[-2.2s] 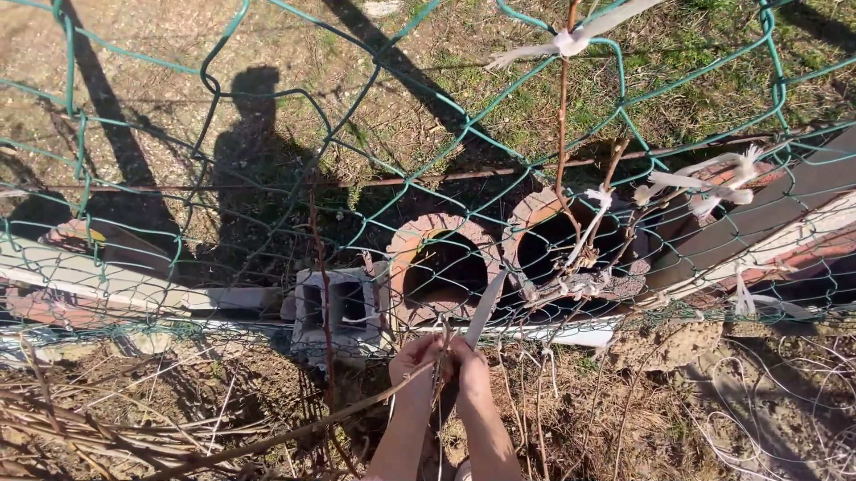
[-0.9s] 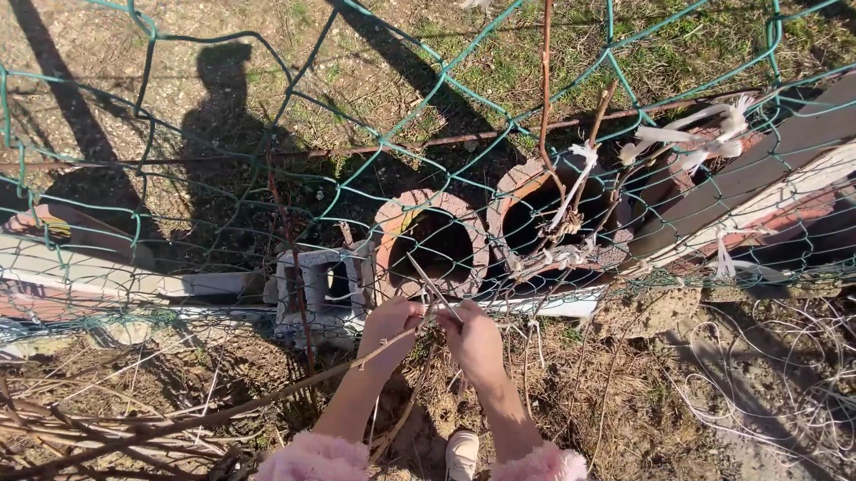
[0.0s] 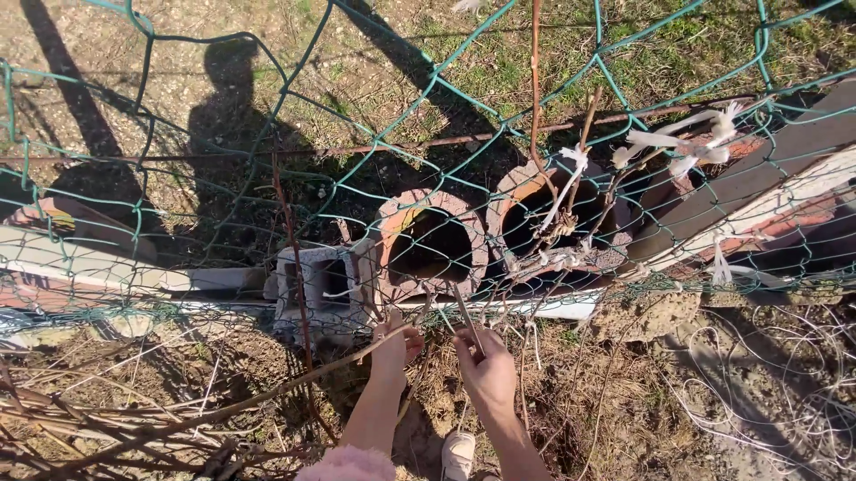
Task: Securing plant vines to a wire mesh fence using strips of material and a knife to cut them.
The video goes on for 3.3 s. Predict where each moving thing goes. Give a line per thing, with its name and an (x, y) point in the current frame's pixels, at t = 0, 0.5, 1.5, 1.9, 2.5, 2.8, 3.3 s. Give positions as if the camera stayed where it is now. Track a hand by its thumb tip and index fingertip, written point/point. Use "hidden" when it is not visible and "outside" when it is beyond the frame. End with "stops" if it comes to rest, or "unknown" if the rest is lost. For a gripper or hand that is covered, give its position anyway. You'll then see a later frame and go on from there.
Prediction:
black-handled kitchen knife: (476, 347) (470, 394) (451, 346) (447, 346) (444, 354) (442, 352) (451, 358)
long thin brown vine cane: (341, 362) (323, 362) (329, 444) stops
long white tying strip: (455, 341) (478, 344) (406, 424) (409, 430) (395, 441) (403, 451) (405, 441)
left hand: (395, 306)/(401, 318) (421, 327)/(424, 316) (408, 322)/(403, 338) (408, 326)/(407, 344) (407, 336)/(403, 357) stops
right hand: (456, 341)/(457, 336) (462, 376)/(470, 371) (456, 351)/(449, 349) (448, 348)/(448, 351) (449, 359)/(447, 364) (439, 357)/(442, 361) (445, 362)/(445, 359)

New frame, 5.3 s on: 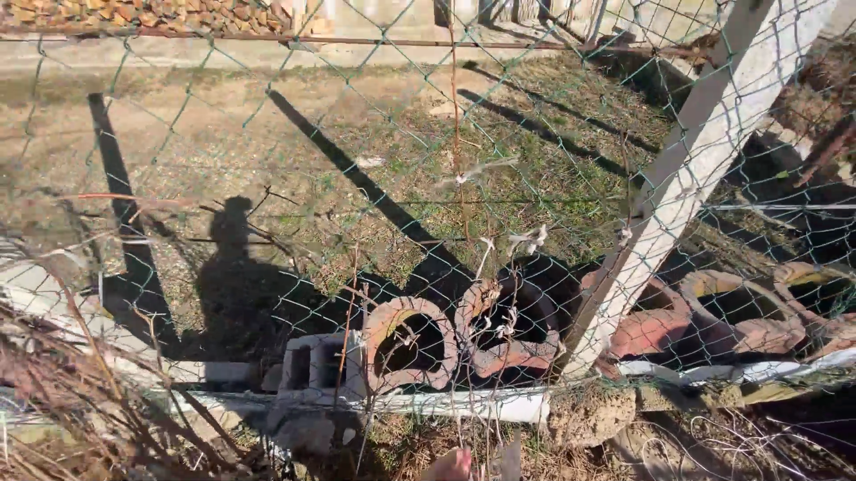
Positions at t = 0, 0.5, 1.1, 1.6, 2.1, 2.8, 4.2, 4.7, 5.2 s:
black-handled kitchen knife: hidden hidden (495, 301) (443, 171) (425, 164) (424, 176) (414, 187) (423, 191) (436, 190)
long thin brown vine cane: hidden (288, 255) (400, 130) (392, 93) (388, 97) (375, 107) (354, 102) (362, 104) (368, 92)
long white tying strip: hidden hidden (464, 279) (414, 160) (406, 173) (402, 189) (399, 220) (399, 194) (398, 194)
left hand: (454, 464)/(449, 446) (364, 300)/(352, 289) (419, 207)/(416, 205) (411, 185)/(394, 176) (398, 182)/(394, 171) (399, 208)/(403, 215) (395, 193)/(395, 208) (399, 202)/(400, 211) (398, 205)/(402, 213)

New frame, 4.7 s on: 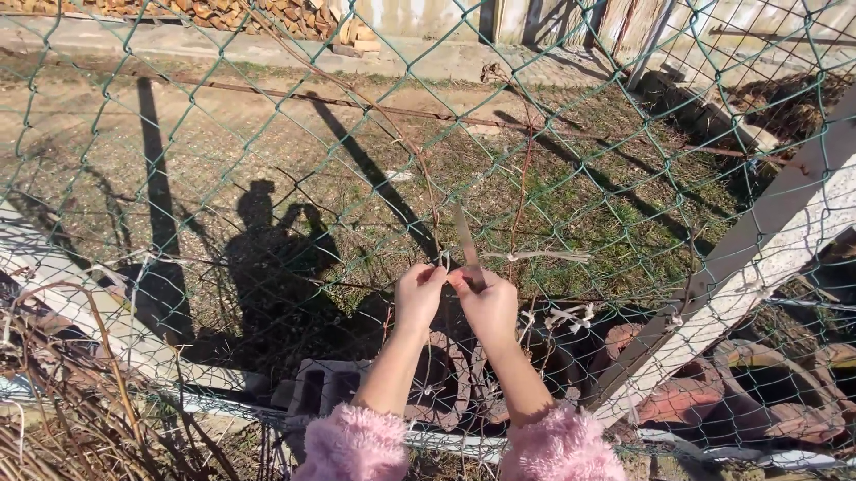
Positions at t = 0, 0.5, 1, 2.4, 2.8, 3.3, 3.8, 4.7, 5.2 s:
black-handled kitchen knife: (472, 267) (486, 265) (484, 275) (504, 308) (499, 311) (478, 284) (486, 290) (495, 286) (488, 290)
long white tying strip: (445, 265) (445, 262) (445, 264) (446, 323) (450, 316) (449, 284) stops
left hand: (444, 272)/(444, 279) (443, 274)/(445, 282) (438, 276)/(441, 283) (449, 287)/(454, 286) (453, 286)/(455, 291) (447, 295)/(437, 281) (448, 281)/(448, 285) (447, 285)/(450, 287) (447, 296)/(450, 295)
right hand: (453, 279)/(457, 277) (448, 265)/(451, 261) (440, 271)/(453, 269) (463, 302)/(464, 299) (464, 303)/(473, 297) (456, 291)/(458, 290) (452, 292)/(460, 294) (453, 279)/(455, 274) (443, 284)/(448, 295)

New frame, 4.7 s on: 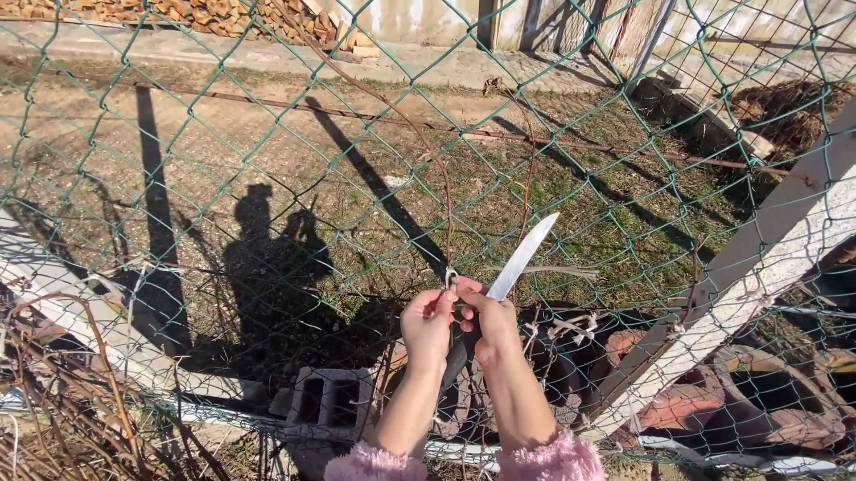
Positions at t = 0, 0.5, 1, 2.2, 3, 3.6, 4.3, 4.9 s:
black-handled kitchen knife: (498, 293) (491, 297) (496, 322) hidden (492, 304) (496, 307) (530, 320) (500, 291)
long white tying strip: (451, 281) (452, 287) (456, 290) (503, 384) (457, 328) (480, 339) (515, 291) (472, 290)
left hand: (450, 292)/(452, 294) (449, 303)/(452, 301) (455, 299)/(456, 297) (457, 315)/(457, 303) (437, 313)/(446, 300) (440, 302)/(440, 293) (443, 304)/(449, 292) (447, 298)/(449, 294)
right hand: (456, 286)/(457, 281) (446, 291)/(451, 302) (471, 298)/(466, 295) unknown

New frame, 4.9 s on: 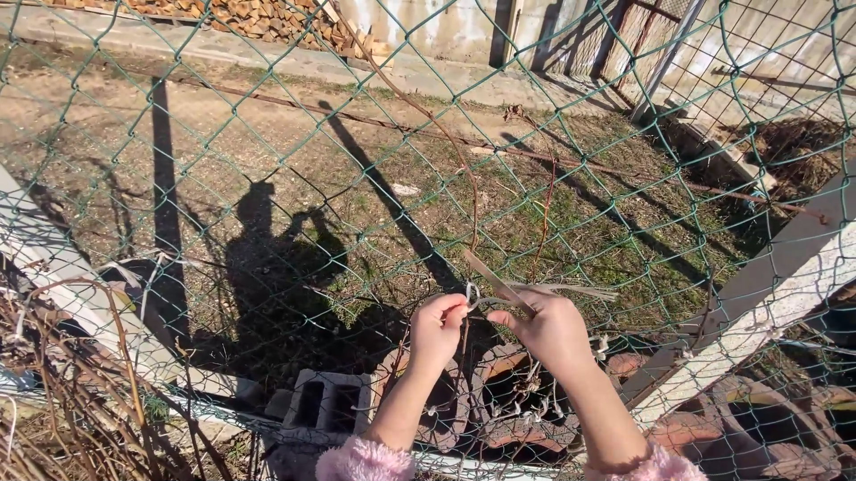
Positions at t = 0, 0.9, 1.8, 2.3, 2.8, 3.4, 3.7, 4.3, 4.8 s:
black-handled kitchen knife: (522, 305) (518, 285) (505, 381) (514, 335) (508, 343) (511, 345) (515, 354) (514, 354) (499, 340)
long white tying strip: (492, 302) (484, 279) (468, 289) (466, 294) (461, 304) (457, 307) (460, 309) stops
left hand: (464, 308)/(467, 305) (446, 287)/(448, 288) (472, 288)/(484, 297) (462, 307)/(460, 327) (456, 318)/(462, 332) (451, 325)/(457, 345) stops
right hand: (492, 318)/(506, 311) (504, 282)/(508, 282) (484, 384)/(488, 381) (504, 334)/(514, 339) (509, 347)/(501, 340) (501, 351)/(495, 342) (498, 351)/(501, 347) (492, 346)/(500, 345) (500, 348)/(489, 334)

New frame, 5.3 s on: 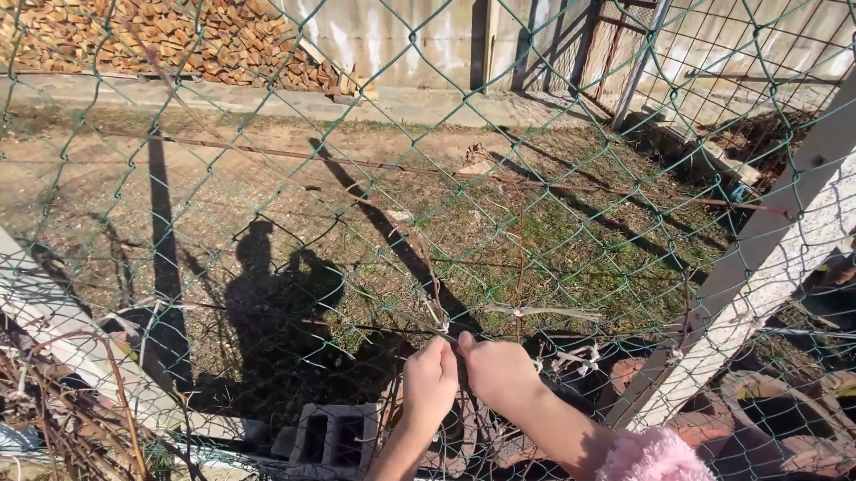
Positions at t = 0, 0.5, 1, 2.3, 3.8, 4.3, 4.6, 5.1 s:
black-handled kitchen knife: (479, 350) (481, 352) (479, 355) (526, 327) (437, 23) (470, 39) (491, 73) (480, 85)
long thin brown vine cane: (423, 251) (423, 251) (423, 251) (423, 251) (424, 88) (427, 118) (426, 126) (432, 157)
long white tying strip: (443, 331) (439, 326) (440, 330) (476, 294) (473, 168) (509, 185) (448, 188) (410, 212)
left hand: (441, 346)/(442, 363) (433, 342)/(438, 352) (433, 341)/(432, 353) (439, 252)/(446, 230) (426, 55)/(409, 44) (424, 59)/(427, 96) (425, 77)/(438, 110) (426, 101)/(435, 123)
right hand: (484, 362)/(470, 342) (489, 362)/(470, 337) (487, 363)/(467, 337) (477, 318)/(472, 311) (445, 56)/(449, 65) (450, 81)/(458, 92) (446, 106)/(453, 112) (443, 110)/(444, 122)

